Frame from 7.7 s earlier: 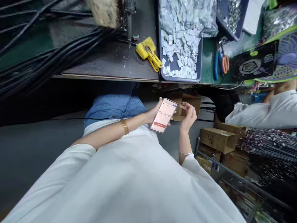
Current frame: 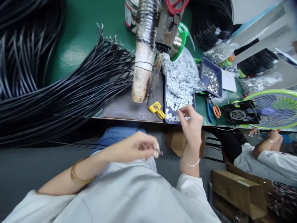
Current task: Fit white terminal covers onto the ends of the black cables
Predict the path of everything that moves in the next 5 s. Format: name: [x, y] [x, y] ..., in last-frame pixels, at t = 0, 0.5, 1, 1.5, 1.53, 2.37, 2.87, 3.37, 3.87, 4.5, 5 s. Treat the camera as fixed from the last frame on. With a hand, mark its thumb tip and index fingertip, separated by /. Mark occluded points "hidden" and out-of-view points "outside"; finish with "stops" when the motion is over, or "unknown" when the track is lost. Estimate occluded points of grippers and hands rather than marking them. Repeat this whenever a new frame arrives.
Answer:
black cable: [152, 149] [134, 115] [140, 121] [140, 125] [139, 125] [136, 121] [135, 117] [137, 116] [136, 111] [138, 112] [138, 114]
small white terminal cover: hidden [184, 110] [152, 118] [150, 120] [150, 120] [153, 117] [149, 115] [147, 114] [149, 107] [150, 108] [151, 111]
left hand: [157, 152]/[154, 157] [141, 117]/[142, 115] [149, 124]/[146, 126] [151, 129]/[148, 130] [151, 129]/[148, 129] [147, 123]/[146, 123] [145, 117]/[145, 120] [146, 118]/[146, 120] [146, 111]/[147, 112] [146, 112]/[146, 114] [145, 115]/[146, 116]
right hand: [179, 111]/[179, 112] [180, 108]/[180, 111] [156, 122]/[154, 122] [152, 126]/[148, 125] [151, 127]/[147, 125] [154, 125]/[154, 123] [154, 122]/[154, 122] [150, 123]/[150, 126] [152, 115]/[152, 116] [151, 115]/[151, 115] [168, 115]/[171, 111]

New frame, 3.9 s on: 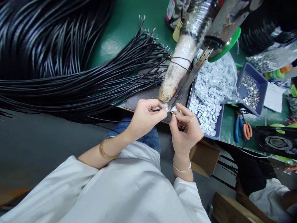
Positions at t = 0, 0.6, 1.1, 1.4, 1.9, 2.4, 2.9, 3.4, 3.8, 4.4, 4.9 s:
black cable: [159, 109] [160, 111] [159, 112] [160, 110] [160, 111] [159, 136] hidden hidden hidden hidden hidden
black cable: hidden hidden hidden hidden hidden hidden [141, 87] [159, 145] [158, 119] [156, 115] [158, 124]
small white terminal cover: [173, 108] [174, 109] [173, 113] [175, 109] [174, 110] [171, 138] hidden hidden hidden hidden hidden
small white terminal cover: hidden hidden hidden hidden hidden hidden hidden [202, 120] [187, 121] [170, 118] [168, 119]
left hand: [169, 111]/[170, 113] [168, 113]/[168, 114] [166, 115]/[166, 117] [168, 112]/[169, 114] [168, 114]/[167, 118] [164, 137]/[165, 141] [145, 86]/[146, 87] [161, 140]/[165, 137] [165, 128]/[164, 126] [167, 118]/[162, 123] [172, 132]/[163, 134]
right hand: [173, 117]/[174, 118] [172, 116]/[173, 117] [192, 122]/[198, 119] [174, 118]/[174, 118] [173, 117]/[174, 119] unknown

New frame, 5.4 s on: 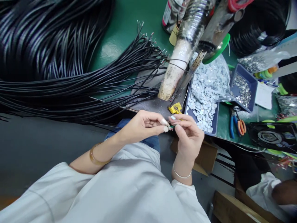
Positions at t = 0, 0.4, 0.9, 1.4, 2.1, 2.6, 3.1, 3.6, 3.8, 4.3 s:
black cable: [161, 125] [159, 116] [158, 113] [159, 110] [159, 109] [159, 111] [159, 112] [158, 112] [158, 114] hidden
small white terminal cover: [173, 118] [174, 115] [172, 112] [170, 111] [172, 108] [172, 110] [173, 110] [171, 111] [171, 113] hidden
left hand: [169, 131]/[168, 129] [169, 121]/[162, 122] [168, 115]/[167, 118] [167, 112]/[167, 116] [167, 111]/[167, 113] [168, 112]/[165, 116] [167, 113]/[170, 116] [166, 112]/[170, 114] [166, 115]/[168, 117] [151, 120]/[155, 118]
right hand: [177, 126]/[177, 125] [175, 126]/[177, 125] [176, 121]/[177, 120] [170, 120]/[172, 121] [172, 115]/[173, 114] [172, 117]/[175, 118] [171, 115]/[172, 115] [169, 116]/[170, 117] [179, 119]/[179, 118] [199, 116]/[201, 118]

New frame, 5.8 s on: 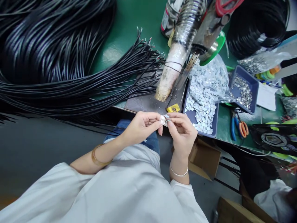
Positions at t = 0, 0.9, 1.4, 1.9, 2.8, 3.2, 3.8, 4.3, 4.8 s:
black cable: [158, 120] [155, 118] [156, 114] [156, 111] [155, 112] [155, 110] [155, 117] [153, 115] [156, 112]
small white terminal cover: [167, 116] [168, 116] [168, 114] [170, 110] [168, 110] [170, 109] [169, 115] [167, 115] [169, 111]
left hand: [167, 123]/[164, 130] [164, 123]/[160, 123] [165, 117]/[164, 119] [163, 112]/[163, 116] [163, 114]/[161, 117] [164, 112]/[162, 115] [164, 118]/[161, 124] [161, 117]/[162, 121] [164, 113]/[165, 115]
right hand: [169, 122]/[167, 121] [169, 124]/[170, 124] [169, 122]/[170, 123] [169, 117]/[170, 116] [170, 116]/[171, 116] [169, 115]/[171, 115] [173, 116]/[173, 115] [198, 125]/[206, 120] [169, 117]/[170, 118]

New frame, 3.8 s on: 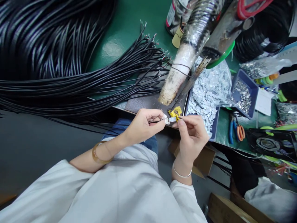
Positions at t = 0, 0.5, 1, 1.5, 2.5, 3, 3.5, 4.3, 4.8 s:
black cable: [157, 120] [156, 118] [158, 115] [159, 113] [157, 116] [157, 114] [155, 124] hidden hidden
black cable: hidden hidden hidden hidden hidden hidden hidden [118, 75] [169, 151]
small white terminal cover: [172, 120] [170, 119] [172, 115] [173, 113] [172, 116] [170, 115] [169, 125] hidden hidden
left hand: [168, 122]/[164, 128] [164, 121]/[164, 125] [167, 117]/[168, 119] [167, 115]/[169, 117] [167, 118]/[170, 121] [165, 115]/[170, 116] [162, 127]/[164, 128] [126, 73]/[126, 73] [172, 156]/[178, 167]
right hand: [177, 121]/[177, 119] [203, 132]/[212, 128] [171, 121]/[173, 122] [171, 120]/[172, 121] [173, 120]/[174, 123] [170, 120]/[170, 122] [225, 145]/[248, 142] [193, 117]/[194, 119] [193, 118]/[195, 122]

